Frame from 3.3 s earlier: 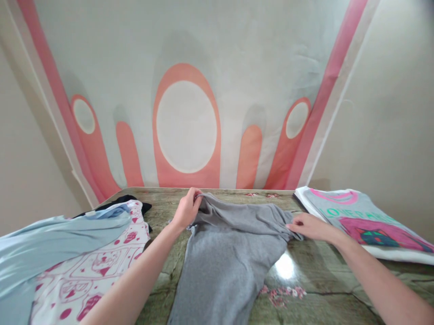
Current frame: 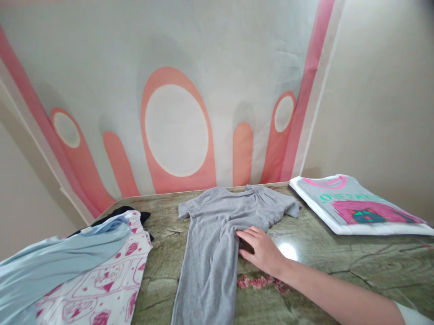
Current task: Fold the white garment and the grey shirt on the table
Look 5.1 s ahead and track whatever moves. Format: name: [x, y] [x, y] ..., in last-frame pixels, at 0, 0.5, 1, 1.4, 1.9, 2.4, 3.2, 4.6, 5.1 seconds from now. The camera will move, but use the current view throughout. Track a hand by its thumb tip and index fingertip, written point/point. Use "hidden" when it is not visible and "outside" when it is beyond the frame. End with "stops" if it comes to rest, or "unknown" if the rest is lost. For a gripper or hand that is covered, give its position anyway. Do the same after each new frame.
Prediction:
grey T-shirt: [217, 242] [229, 248] [244, 251] [248, 249] [244, 244] [245, 241] [240, 235] [248, 253] [249, 257]
right hand: [242, 251]/[235, 235] [268, 227]/[262, 226] [289, 224]/[288, 223] [275, 213]/[276, 211] [273, 198]/[272, 197] [276, 194]/[276, 196] [266, 180]/[263, 177] [290, 222]/[292, 219] [300, 235]/[297, 233]

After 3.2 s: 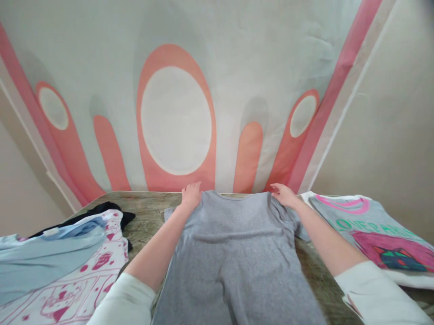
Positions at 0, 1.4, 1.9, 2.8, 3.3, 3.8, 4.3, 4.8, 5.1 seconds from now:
grey T-shirt: [234, 255] [242, 290] [243, 298] [242, 296] [249, 296] [247, 292] [237, 266] [244, 263] [242, 260]
left hand: [203, 191]/[203, 184] [239, 290]/[236, 274] [232, 278]/[236, 268] [234, 304]/[239, 264] [234, 293]/[236, 257] [254, 321]/[254, 273] [275, 319]/[277, 276] [257, 276]/[260, 247] [212, 202]/[211, 197]
right hand: [272, 193]/[268, 188] [298, 253]/[300, 249] [313, 278]/[308, 271] [303, 291]/[289, 281] [286, 255]/[282, 239] unknown

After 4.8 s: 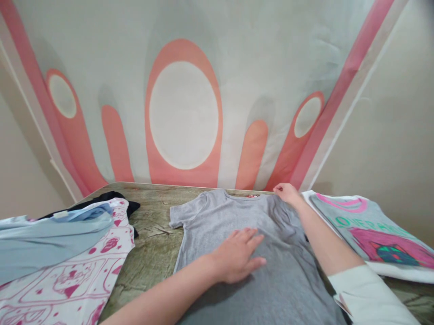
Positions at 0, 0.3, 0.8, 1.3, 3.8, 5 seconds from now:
left hand: [262, 261]/[264, 237] [216, 195]/[215, 191] [202, 185]/[202, 184] [199, 197]/[193, 200] unknown
right hand: [272, 189]/[272, 193] [274, 196]/[276, 200] [277, 192]/[275, 191] [282, 204]/[287, 207] [299, 202]/[299, 202] [305, 217]/[305, 218]

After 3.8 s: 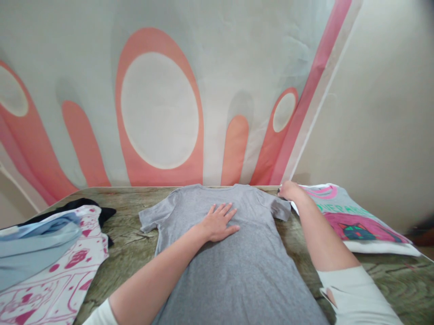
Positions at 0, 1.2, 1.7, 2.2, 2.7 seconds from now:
right hand: [279, 195]/[279, 194] [283, 209]/[284, 209] [293, 215]/[289, 208] [282, 210]/[280, 210] [255, 193]/[254, 194]

